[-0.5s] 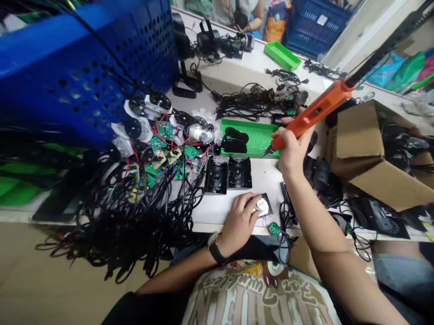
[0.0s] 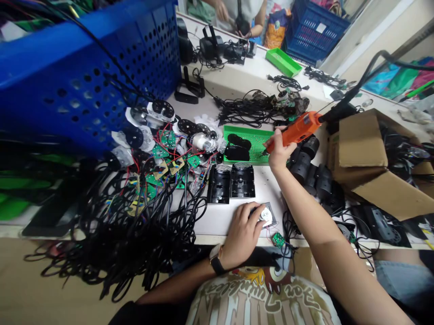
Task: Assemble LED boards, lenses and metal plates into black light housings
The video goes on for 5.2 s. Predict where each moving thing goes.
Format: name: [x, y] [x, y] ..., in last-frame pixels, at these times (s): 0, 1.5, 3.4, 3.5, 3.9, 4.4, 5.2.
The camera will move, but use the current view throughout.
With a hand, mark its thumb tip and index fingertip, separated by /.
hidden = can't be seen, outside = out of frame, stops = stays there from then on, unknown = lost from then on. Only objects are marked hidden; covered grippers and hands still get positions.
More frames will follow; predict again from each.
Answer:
orange electric screwdriver: [294, 132] [365, 201] hidden hidden [321, 126] [298, 125] [338, 165]
right hand: [278, 129]/[277, 130] [378, 226]/[337, 176] unknown

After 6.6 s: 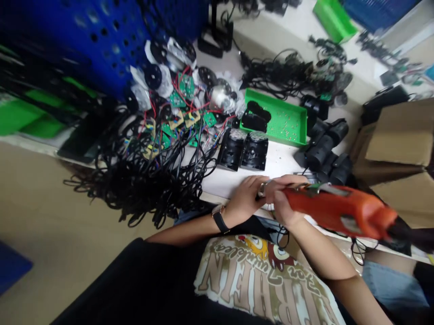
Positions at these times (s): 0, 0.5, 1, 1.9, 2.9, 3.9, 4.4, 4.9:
orange electric screwdriver: hidden [318, 90] [380, 121] [384, 85] [371, 79] [366, 95] [367, 106] [364, 73]
left hand: [270, 195]/[272, 182] [268, 196]/[270, 178] [269, 198]/[271, 178] [280, 136]/[279, 126] [288, 168]/[284, 157] [278, 156]/[277, 141] [276, 153]/[270, 138] [281, 150]/[273, 140]

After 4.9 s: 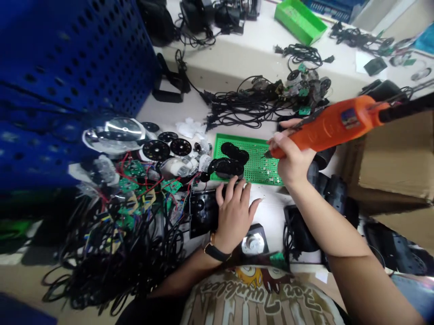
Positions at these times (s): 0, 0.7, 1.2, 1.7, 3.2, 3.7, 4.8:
orange electric screwdriver: [327, 126] [268, 116] [309, 119] [412, 242] hidden [295, 122] [391, 294]
white LED board and motor module with wires: [254, 243] [254, 243] [254, 243] [254, 243] [258, 247] [257, 245] [255, 257]
left hand: [260, 198]/[252, 185] [269, 216]/[261, 198] [253, 206]/[246, 191] [261, 223]/[258, 225] [257, 248]/[263, 244] [256, 248]/[260, 243] [254, 249]/[255, 243]
right hand: [276, 134]/[285, 128] [249, 118]/[255, 116] [274, 129]/[280, 124] [350, 260]/[340, 236] unknown

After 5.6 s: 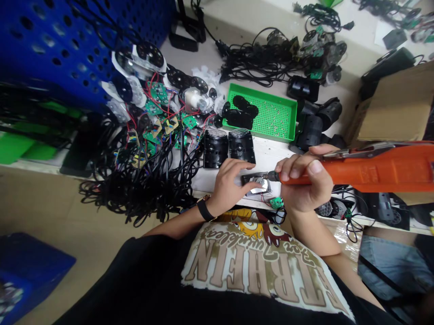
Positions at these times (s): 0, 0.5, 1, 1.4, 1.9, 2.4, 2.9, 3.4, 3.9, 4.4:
orange electric screwdriver: [363, 169] [336, 176] [315, 182] [336, 181] [322, 168] [330, 126] [303, 71] [303, 71] [303, 71] [334, 135]
left hand: [263, 185]/[256, 169] [260, 185]/[263, 178] [259, 184]/[261, 179] [263, 187]/[263, 177] [260, 187]/[264, 179] [258, 191]/[256, 181] [261, 193]/[256, 180] [261, 195]/[258, 181] [239, 154]/[240, 150] [250, 124]/[249, 111]

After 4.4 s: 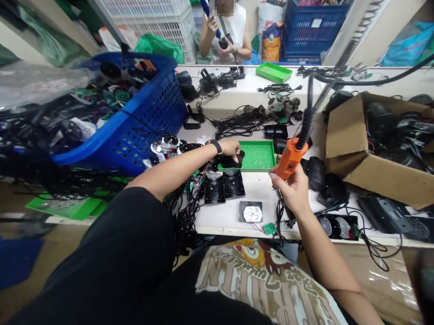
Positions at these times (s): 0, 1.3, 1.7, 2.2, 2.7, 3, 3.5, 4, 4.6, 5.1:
orange electric screwdriver: [290, 159] [264, 118] [271, 130] [283, 134] [298, 167] [303, 172] [304, 182] [320, 213] stops
black perforated disc: hidden [218, 212] [227, 204] [234, 196] [244, 207] [244, 208] [247, 215] [256, 214] stops
left hand: [239, 163]/[237, 155] [219, 220]/[222, 205] [230, 213]/[228, 198] [239, 203]/[236, 188] [249, 216]/[249, 198] [249, 216]/[250, 199] [250, 224]/[252, 207] [259, 221]/[261, 207] stops
right hand: [270, 174]/[276, 163] [243, 116]/[248, 120] [246, 129]/[252, 130] [252, 136]/[256, 137] [264, 165]/[263, 163] [269, 169]/[267, 166] [270, 177]/[269, 173] [292, 202]/[289, 197] [271, 207]/[275, 200] [267, 207]/[271, 200]

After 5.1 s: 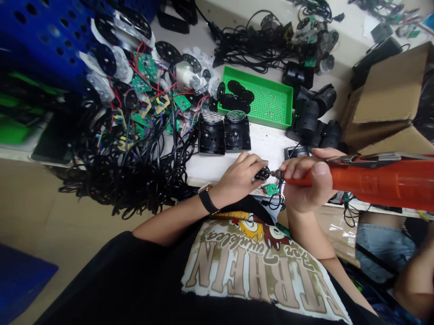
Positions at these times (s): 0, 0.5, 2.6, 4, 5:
orange electric screwdriver: [366, 179] [361, 187] [297, 83] stops
white LED board and motor module with wires: [263, 175] [262, 175] [369, 255] [257, 183] [252, 178]
black housing half with clear lens: [237, 132] [237, 132] [256, 135] [256, 190] [252, 185]
left hand: [264, 179]/[269, 168] [263, 179]/[268, 169] [256, 148]/[246, 130] [245, 174]/[265, 175] [239, 168]/[259, 172]
right hand: [318, 164]/[320, 155] [301, 166]/[304, 164] [317, 233]/[312, 213] [270, 180]/[273, 184] [265, 174]/[265, 177]

